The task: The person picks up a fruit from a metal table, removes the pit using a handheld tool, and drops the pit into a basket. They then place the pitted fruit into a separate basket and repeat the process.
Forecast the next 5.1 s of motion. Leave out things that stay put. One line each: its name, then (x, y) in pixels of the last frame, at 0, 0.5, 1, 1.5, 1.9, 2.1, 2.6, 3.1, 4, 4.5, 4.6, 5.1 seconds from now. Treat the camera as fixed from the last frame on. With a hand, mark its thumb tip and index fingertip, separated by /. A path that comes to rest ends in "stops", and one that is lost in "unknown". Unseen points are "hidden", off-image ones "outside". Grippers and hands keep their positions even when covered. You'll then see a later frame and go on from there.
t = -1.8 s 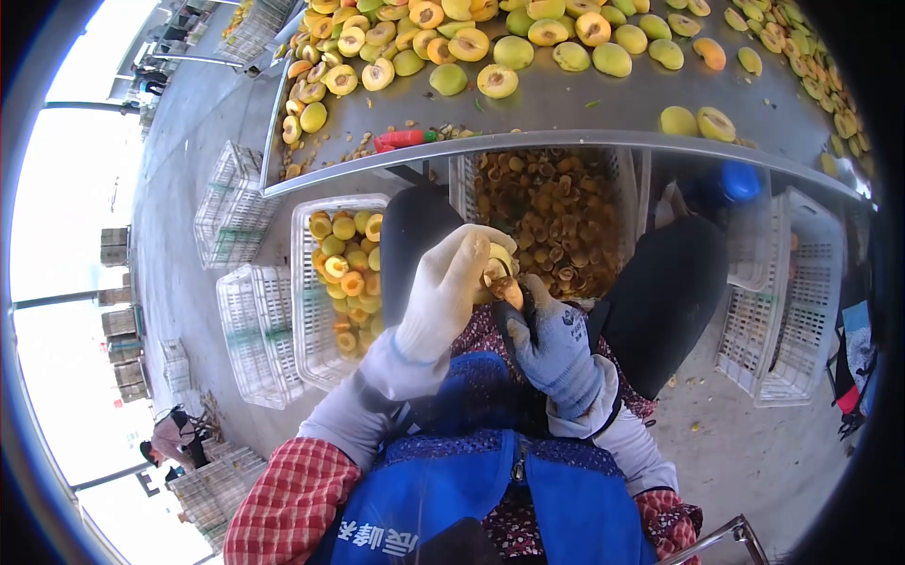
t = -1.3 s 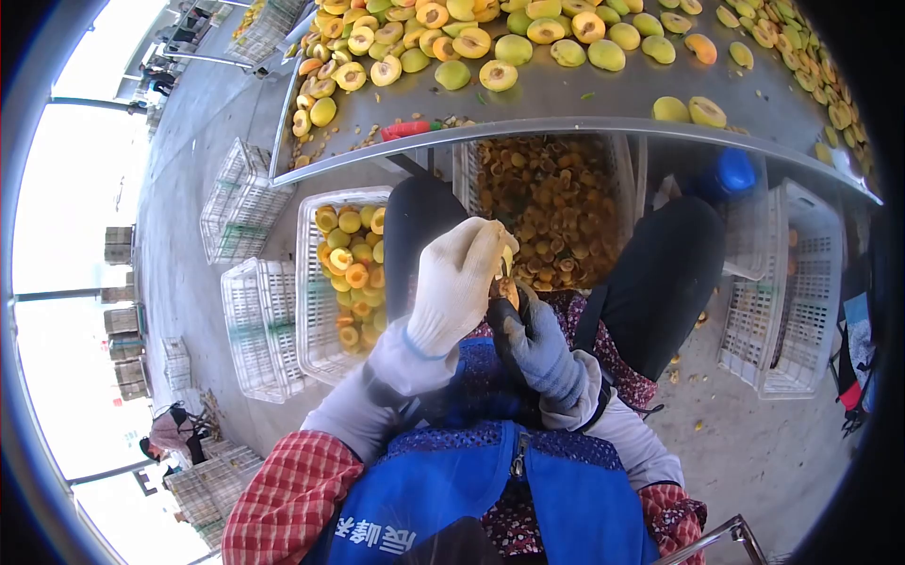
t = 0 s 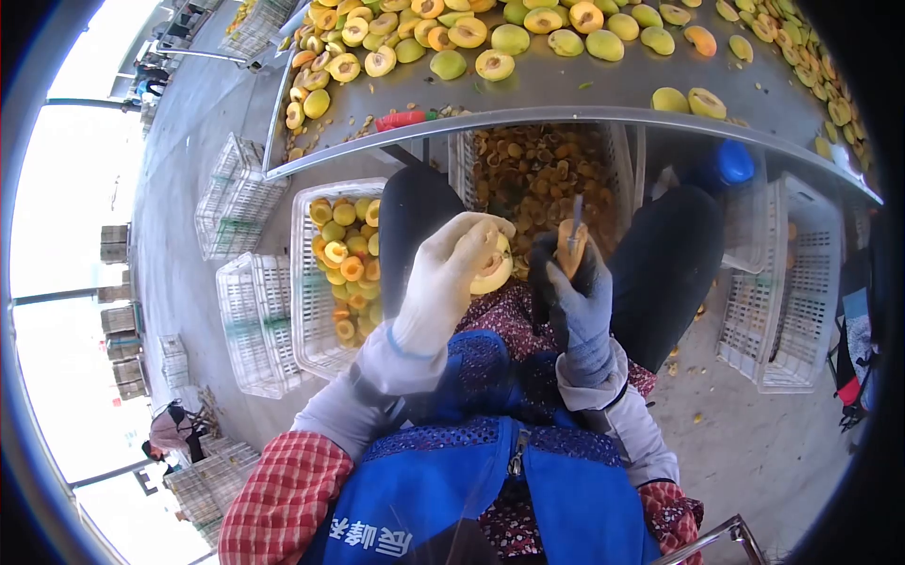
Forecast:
wooden-handled pitting tool: (571, 247) (509, 300) (515, 287) (512, 297) (517, 297) (519, 293) (523, 293) (524, 294) (504, 311) (526, 263) (528, 251) (551, 227)
pale yellow-green peach half: (489, 263) (504, 262) (501, 260) (505, 261) (511, 263) (512, 263) (517, 259) (527, 261) (496, 259) (316, 222) hidden hidden
left hand: (487, 224)/(508, 232) (490, 237)/(520, 245) (479, 229)/(509, 235) (498, 232)/(513, 251) (505, 234)/(521, 252) (501, 230)/(519, 245) (504, 246)/(519, 242) (528, 238)/(543, 252) (484, 225)/(517, 245) (331, 211)/(331, 209) (331, 164)/(330, 163) (320, 70)/(300, 76)
right hand: (533, 268)/(540, 235) (497, 306)/(505, 286) (506, 317)/(506, 279) (497, 329)/(509, 285) (499, 326)/(515, 276) (503, 329)/(517, 277) (499, 324)/(520, 271) (540, 285)/(508, 287) (529, 286)/(490, 327) (543, 250)/(513, 275) (543, 240)/(512, 261) (567, 217)/(538, 226)

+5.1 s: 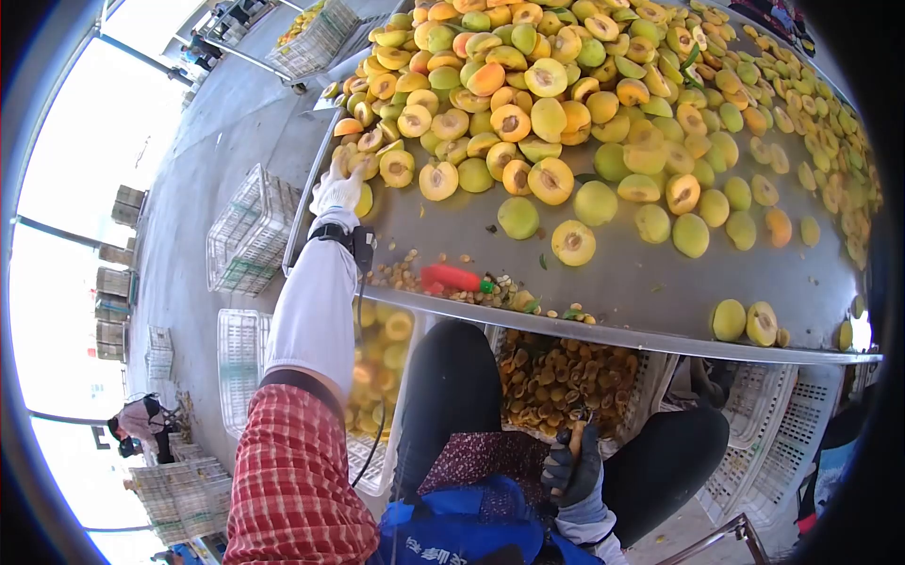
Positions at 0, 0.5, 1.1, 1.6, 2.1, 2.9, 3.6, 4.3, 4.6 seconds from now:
wooden-handled pitting tool: (577, 436) (573, 436) (580, 466) (519, 520) (521, 513) (544, 521) (548, 519) (546, 521) (540, 514)
orange blushed peach half: hidden (438, 221) (553, 470) (495, 508) (516, 517) (536, 529) (543, 523) (539, 522) (539, 512)
large yellow-skinned peach half: (361, 199) (464, 258) stops
left hand: (366, 164)/(341, 159) (459, 234)/(433, 199) (532, 549)/(546, 444) (488, 503)/(513, 483) (511, 514)/(525, 498) (545, 531)/(556, 509) (556, 519)/(567, 507) (556, 521)/(560, 507) (555, 511)/(562, 499)
right hand: (594, 427)/(566, 436) (590, 427)/(557, 438) (576, 476)/(542, 470) (512, 535)/(523, 521) (506, 530)/(518, 502) (523, 536)/(545, 511) (526, 536)/(538, 507) (520, 536)/(547, 506) (520, 529)/(530, 501)

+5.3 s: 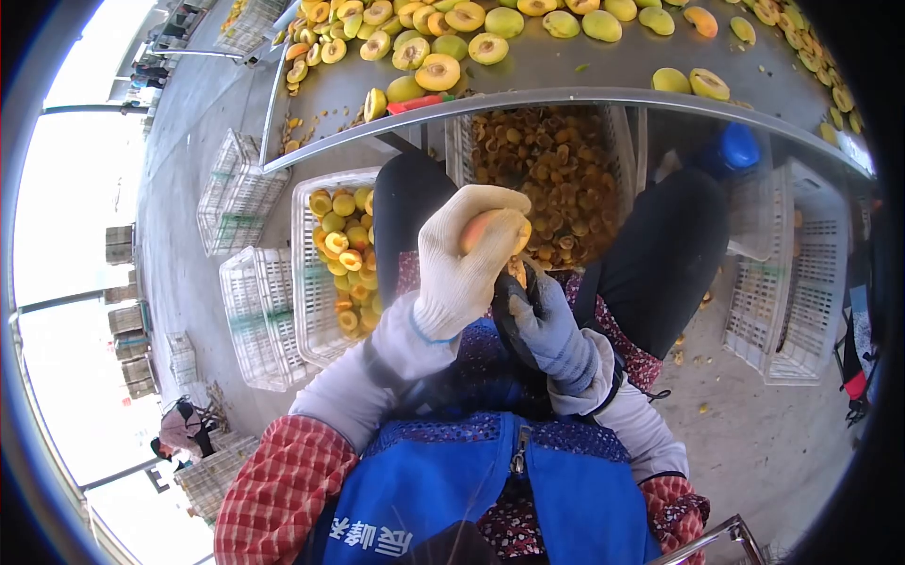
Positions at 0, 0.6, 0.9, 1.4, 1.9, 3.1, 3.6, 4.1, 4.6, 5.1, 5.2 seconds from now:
wooden-handled pitting tool: (518, 271) (516, 274) (538, 262) (508, 234) (532, 191) (498, 267) (519, 265) (527, 266) (519, 265) (522, 277) (521, 272)
orange blushed peach half: (496, 233) (527, 231) (473, 233) hidden hidden hidden hidden hidden hidden hidden hidden
yellow peach half: (375, 105) (375, 105) (375, 105) (375, 105) (364, 93) (483, 241) (510, 224) (522, 225) (518, 229) (540, 235) (533, 229)
left hand: (511, 225)/(520, 209) (518, 192)/(545, 206) (449, 183)/(491, 199) (327, 142)/(326, 140) (374, 83)/(351, 85) (487, 207)/(502, 208) (488, 206)/(507, 194) (507, 212)/(522, 194) (510, 207)/(526, 208) (529, 204)/(556, 214) (524, 197)/(549, 214)
right hand: (494, 297)/(495, 260) (534, 249)/(498, 293) (560, 242)/(528, 281) (525, 227)/(493, 252) (533, 191)/(511, 202) (490, 291)/(496, 248) (504, 283)/(498, 258) (503, 290)/(499, 257) (495, 287)/(488, 268) (540, 261)/(506, 298) (542, 252)/(517, 294)

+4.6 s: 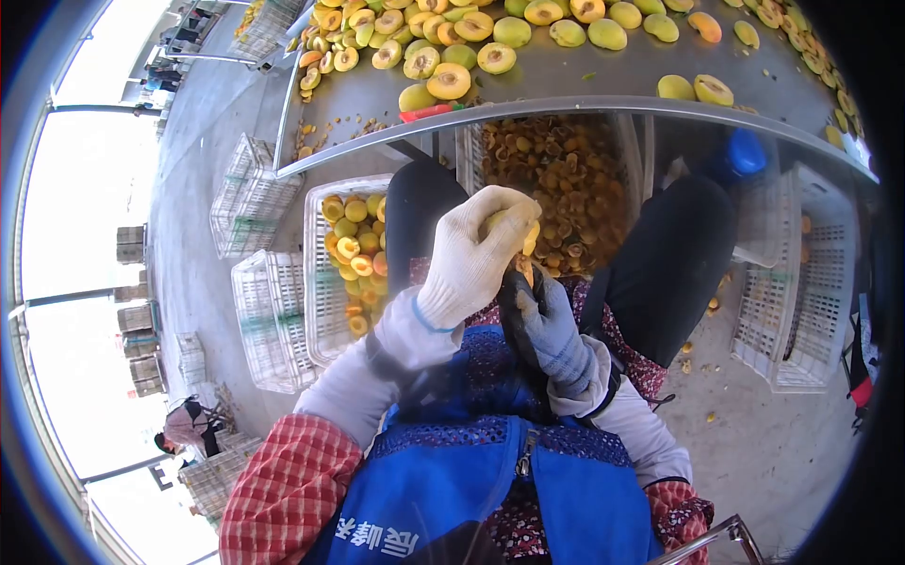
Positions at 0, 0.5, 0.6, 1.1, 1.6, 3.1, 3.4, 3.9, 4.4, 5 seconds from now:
wooden-handled pitting tool: (525, 270) (527, 281) (526, 277) (523, 261) (540, 212) (530, 269) (534, 278) (529, 278) (524, 293) (525, 251)
yellow peach half: (523, 234) (545, 240) (538, 235) (367, 215) hidden hidden hidden hidden hidden hidden
large orange-fleshed peach half: (448, 82) (448, 82) (448, 82) (448, 82) (458, 77) (508, 238) (518, 239) (528, 230) (535, 251) (460, 234)
left hand: (515, 213)/(531, 214) (533, 210)/(560, 219) (528, 203)/(553, 220) (362, 192)/(368, 188) (470, 82)/(448, 65) (494, 222)/(516, 203) (522, 238)/(530, 208) (545, 231)/(554, 206) (520, 233)/(549, 225) (432, 201)/(461, 205)
right hand: (501, 291)/(494, 273) (544, 266)/(510, 301) (547, 257)/(521, 297) (544, 249)/(513, 276) (551, 206)/(519, 224) (517, 297)/(524, 261) (517, 310)/(519, 266) (540, 290)/(512, 292) (544, 273)/(520, 320) (546, 237)/(523, 274)

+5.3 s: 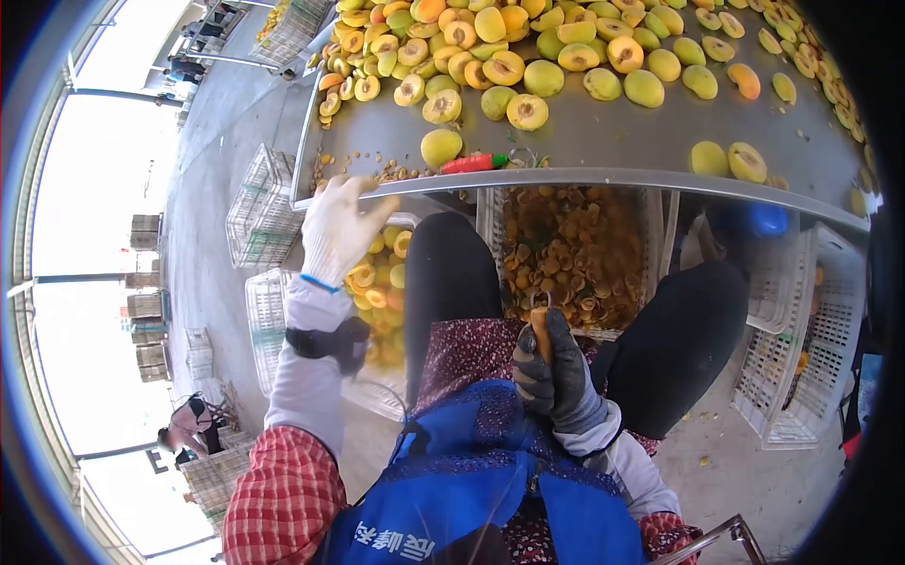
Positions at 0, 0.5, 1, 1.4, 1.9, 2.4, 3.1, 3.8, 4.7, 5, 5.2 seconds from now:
wooden-handled pitting tool: (540, 325) (553, 298) (552, 307) (549, 339) (518, 366) (532, 358) (541, 362) (535, 366) (529, 387) (544, 370) (528, 376)
large yellow-skinned peach half: (441, 147) (458, 185) (504, 311) (489, 345) (493, 346) (514, 339) (525, 333) (527, 333) (542, 357) (475, 326) (401, 322)
left hand: (400, 199)/(378, 185) (446, 180)/(466, 158) (505, 355)/(501, 268) (488, 326)/(507, 306) (491, 334)/(505, 315) (516, 339)/(529, 307) (529, 327)/(540, 310) (541, 335)/(544, 319) (528, 343)/(561, 334) (448, 300)/(478, 302) (377, 303)/(401, 296)
right hand: (558, 312)/(531, 341) (564, 295)/(531, 312) (541, 335)/(530, 305) (521, 356)/(532, 312) (505, 386)/(521, 366) (518, 386)/(517, 359) (527, 383)/(527, 350) (533, 371)/(514, 375) (550, 369)/(522, 412) (565, 355)/(533, 391) (550, 359)/(513, 390)

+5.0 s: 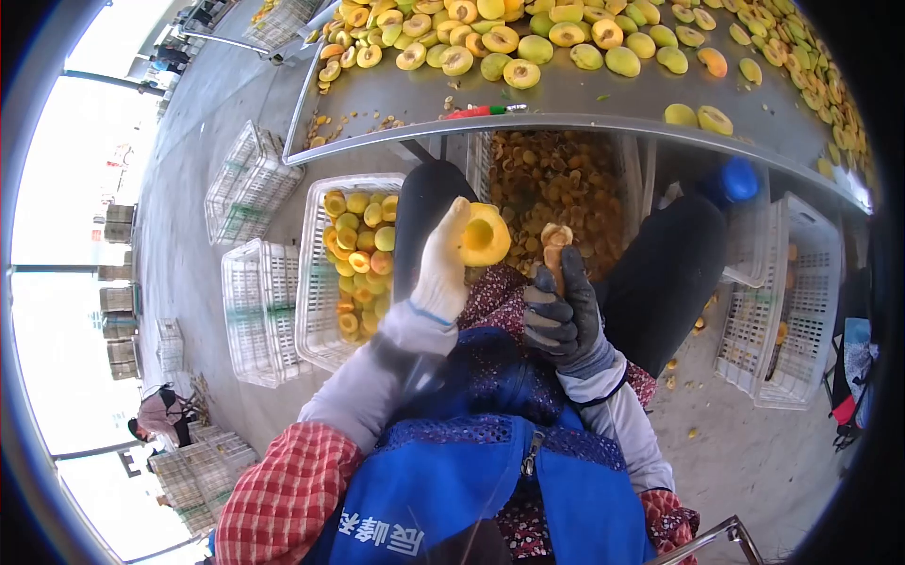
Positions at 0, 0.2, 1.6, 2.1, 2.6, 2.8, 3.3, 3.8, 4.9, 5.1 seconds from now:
wooden-handled pitting tool: (554, 264) (539, 272) (521, 222) (527, 258) (534, 264) (535, 265) (536, 268) (541, 274) (558, 223) (577, 214)
large yellow-skinned peach half: (481, 234) (406, 229) hidden hidden hidden hidden hidden hidden hidden hidden
pale yellow peach half: (457, 61) (457, 61) (509, 196) (507, 221) (522, 221) (524, 223) (531, 224) (552, 235) hidden hidden
yellow peach half with brown pit: (522, 73) (522, 73) (522, 73) (522, 73) (522, 73) (522, 73) (522, 73) (522, 73) (533, 70) (548, 88)
left hand: (456, 205)/(483, 211) (385, 206)/(409, 203) (495, 163)/(516, 178) (511, 202)/(521, 208) (536, 218)/(538, 212) (543, 217)/(538, 215) (548, 216)/(541, 222) (553, 210)/(568, 214) (527, 70)/(511, 56) (556, 86)/(543, 68)
right hand: (572, 253)/(547, 281) (558, 257)/(526, 285) (521, 239)/(529, 230) (517, 281)/(529, 262) (525, 283)/(512, 268) (522, 281)/(510, 270) (520, 284)/(512, 284) (559, 262)/(526, 299) (570, 216)/(544, 234) (592, 212)/(560, 228)

